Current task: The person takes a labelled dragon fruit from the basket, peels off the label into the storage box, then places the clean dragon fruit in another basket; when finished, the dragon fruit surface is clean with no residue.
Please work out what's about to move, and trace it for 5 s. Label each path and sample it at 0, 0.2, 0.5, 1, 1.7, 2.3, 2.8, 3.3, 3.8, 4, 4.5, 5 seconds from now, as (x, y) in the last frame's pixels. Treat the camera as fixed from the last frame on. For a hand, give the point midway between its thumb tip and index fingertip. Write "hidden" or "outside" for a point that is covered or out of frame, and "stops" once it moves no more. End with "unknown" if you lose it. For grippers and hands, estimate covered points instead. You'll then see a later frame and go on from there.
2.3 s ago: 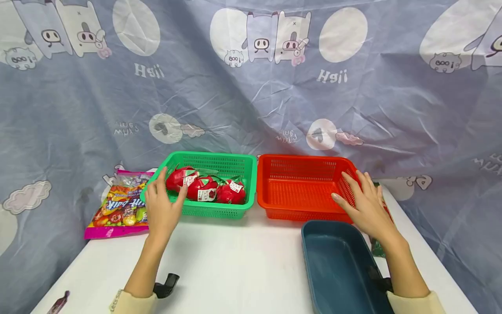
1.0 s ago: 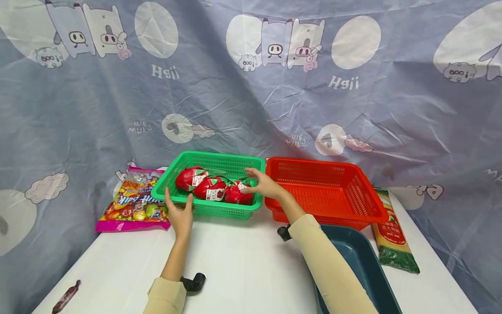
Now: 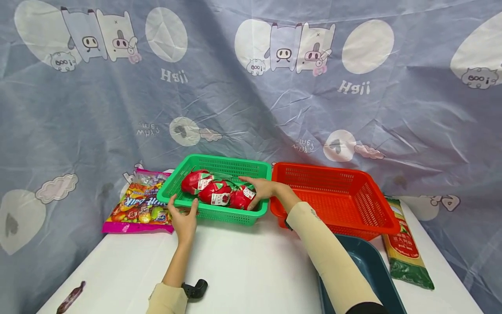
red dragon fruit: (242, 199) (242, 199) (242, 200) (242, 199) (242, 199) (243, 199) (243, 197) (242, 196) (241, 186) (240, 182) (243, 191) (247, 243)
white and red sticker label: (249, 193) (249, 193) (249, 193) (249, 193) (248, 193) (248, 192) (247, 190) (246, 190) (245, 179) (246, 176) (250, 184) (258, 241)
right hand: (247, 193) (248, 194) (249, 196) (248, 198) (248, 199) (248, 196) (246, 196) (245, 195) (244, 186) (244, 182) (246, 190) (251, 240)

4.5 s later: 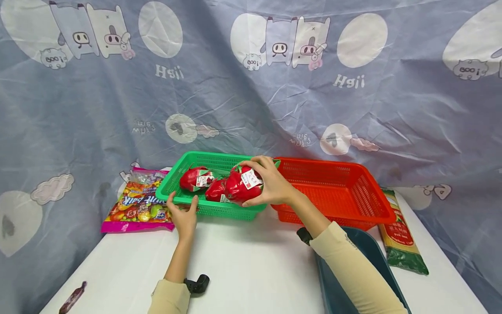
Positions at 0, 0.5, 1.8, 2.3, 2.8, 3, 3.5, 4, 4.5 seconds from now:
red dragon fruit: (244, 186) (251, 235) (255, 256) stops
white and red sticker label: (251, 179) (262, 232) (262, 253) stops
left hand: (190, 193) (190, 193) (190, 194) (190, 194) (197, 196) (223, 207) (258, 251) (260, 256) (259, 257)
right hand: (246, 184) (254, 233) (259, 254) (259, 252) (265, 252) (267, 253) (270, 253) (272, 253) (284, 250)

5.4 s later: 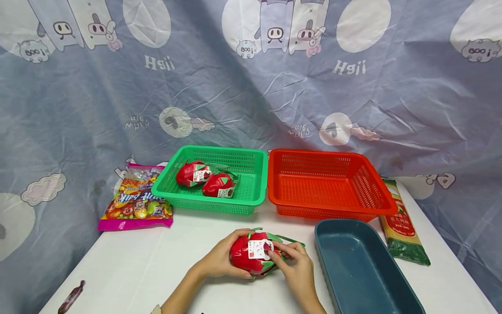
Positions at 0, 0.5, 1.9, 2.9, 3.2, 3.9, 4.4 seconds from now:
white and red sticker label: (260, 249) (262, 251) (262, 250) (261, 252) (284, 249) (341, 243) (353, 248)

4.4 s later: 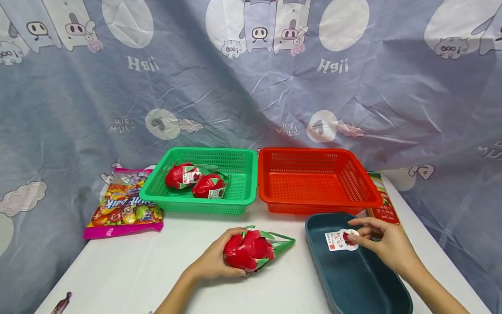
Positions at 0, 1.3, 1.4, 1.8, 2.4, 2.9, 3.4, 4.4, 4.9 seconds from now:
red dragon fruit: (249, 250) (249, 250) (249, 250) (249, 249) (248, 249) (248, 250) (248, 250) (250, 248) (297, 184)
white and red sticker label: (342, 240) (330, 252) stops
left hand: (251, 251) (250, 251) (250, 251) (250, 251) (250, 250) (250, 250) (250, 250) (253, 249) (298, 187)
right hand: (355, 231) (336, 249) (336, 250) (334, 249) (336, 237) (332, 241) (348, 215) (380, 192) (380, 192)

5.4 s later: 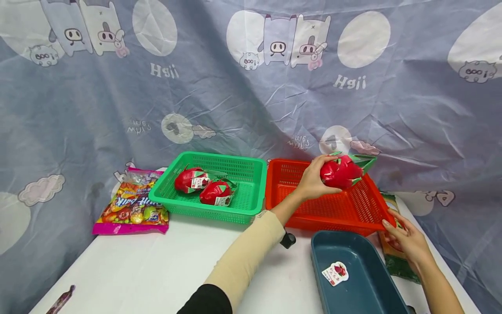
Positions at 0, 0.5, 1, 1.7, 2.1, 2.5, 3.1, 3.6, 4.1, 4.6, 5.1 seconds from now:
red dragon fruit: (341, 173) (346, 186) (337, 196) (336, 199) (336, 199) (331, 202) stops
left hand: (345, 174) (346, 189) (340, 196) (338, 200) (337, 197) (326, 188) (199, 167) (179, 196) (183, 197) stops

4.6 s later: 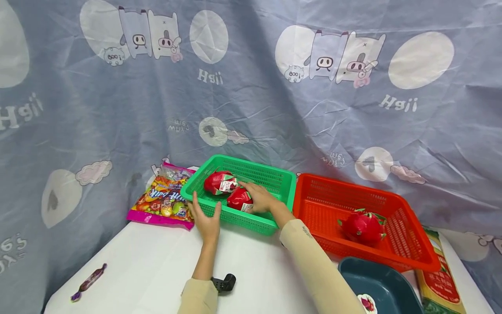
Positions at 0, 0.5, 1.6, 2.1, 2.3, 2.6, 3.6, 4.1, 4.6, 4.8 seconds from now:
red dragon fruit: (241, 201) (241, 201) (261, 201) (272, 280) (269, 286) (269, 284) (273, 281) (271, 279) stops
white and red sticker label: (248, 208) (247, 208) (264, 211) (272, 299) (269, 305) (270, 303) (277, 295) (276, 290) stops
left hand: (212, 197) (213, 197) (213, 198) (211, 199) (211, 199) (212, 198) (252, 224) (266, 275) (273, 281) (273, 280)
right hand: (247, 197) (247, 199) (268, 198) (278, 279) (277, 287) (278, 285) (281, 281) (283, 281) (286, 282) (288, 284)

